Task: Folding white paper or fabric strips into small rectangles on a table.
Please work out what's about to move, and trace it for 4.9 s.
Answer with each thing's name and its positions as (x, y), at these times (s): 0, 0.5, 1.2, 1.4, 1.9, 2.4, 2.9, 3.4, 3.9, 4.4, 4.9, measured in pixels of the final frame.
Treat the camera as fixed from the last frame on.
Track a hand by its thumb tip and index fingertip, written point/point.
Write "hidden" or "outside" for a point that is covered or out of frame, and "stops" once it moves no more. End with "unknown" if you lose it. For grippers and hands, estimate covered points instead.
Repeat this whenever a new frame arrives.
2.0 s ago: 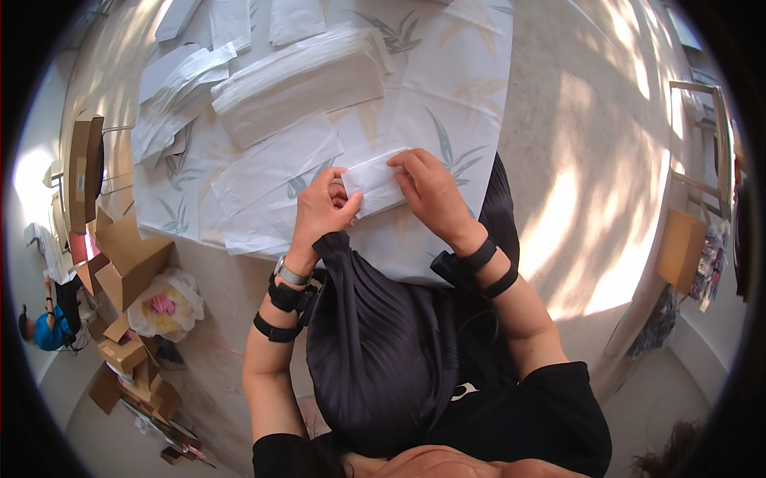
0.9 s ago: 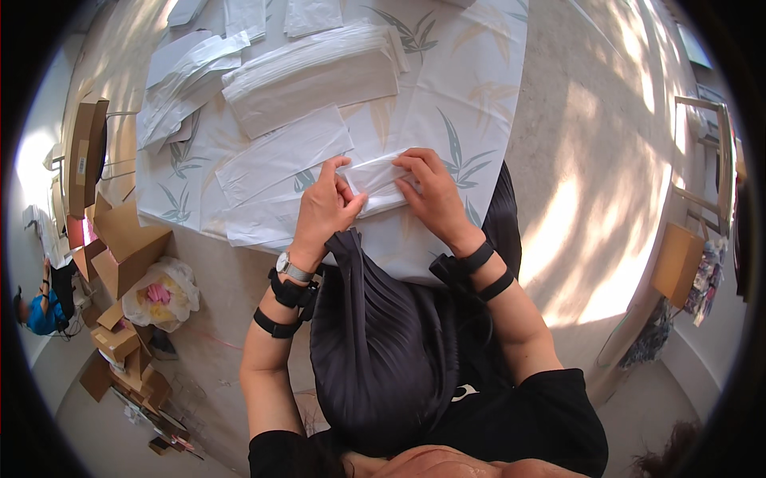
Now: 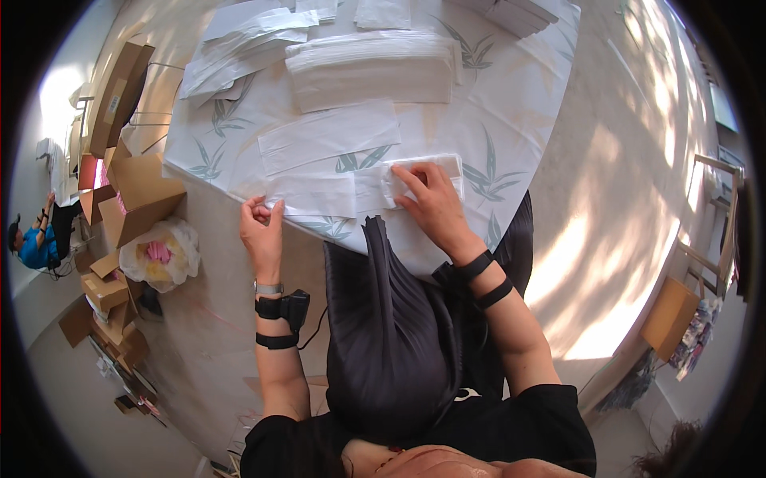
long white strip, partly folded: (371, 191) (355, 190) (352, 191) (359, 187) (370, 177) (425, 182) (440, 183) (440, 181) (437, 178) (424, 179) (432, 179)
left hand: (282, 203)/(265, 199) (240, 210)/(231, 214) (257, 208)/(223, 208) (317, 193)/(272, 182) (357, 206)/(314, 177) (357, 206)/(339, 186) (363, 209)/(363, 194) (366, 209)/(370, 194) (368, 208)/(369, 194) (337, 201)/(330, 198) (351, 205)/(350, 197)
right hand: (402, 200)/(396, 170) (402, 200)/(396, 165) (391, 199)/(391, 164) (352, 207)/(361, 170) (400, 160)/(403, 160) (494, 174)/(488, 168) (517, 177)/(513, 171) (514, 175)/(522, 167) (402, 193)/(394, 179) (398, 198)/(390, 173) (394, 206)/(386, 169)

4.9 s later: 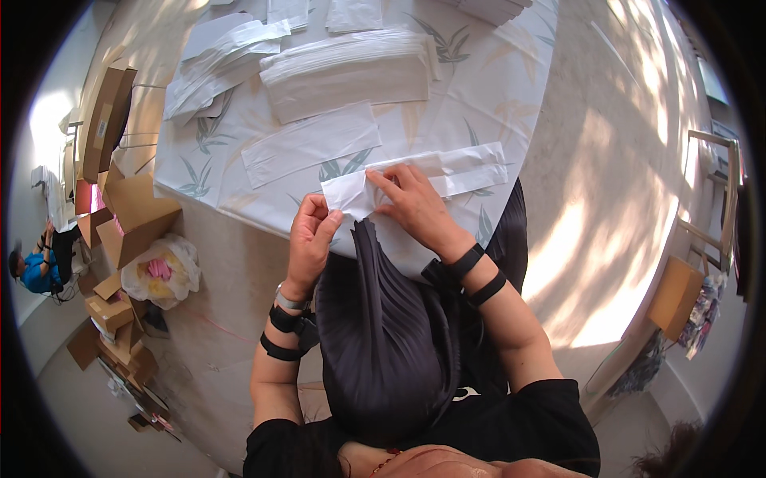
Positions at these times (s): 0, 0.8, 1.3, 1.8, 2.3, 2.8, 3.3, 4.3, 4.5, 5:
left hand: (336, 212)/(336, 203) (368, 207)/(365, 199) (364, 195)/(371, 179) (379, 211)/(369, 200) (374, 215)/(366, 211) (375, 205)/(371, 171) (380, 208)/(374, 169) (375, 199)/(366, 184) (376, 194)/(369, 184) (378, 190)/(370, 187)
right hand: (382, 209)/(369, 172) (386, 223)/(389, 179) (419, 185)/(426, 163) (407, 178)/(409, 150) (410, 178)/(413, 150) (430, 178)/(435, 151) (431, 177)/(439, 149) (437, 176)/(439, 147) stops

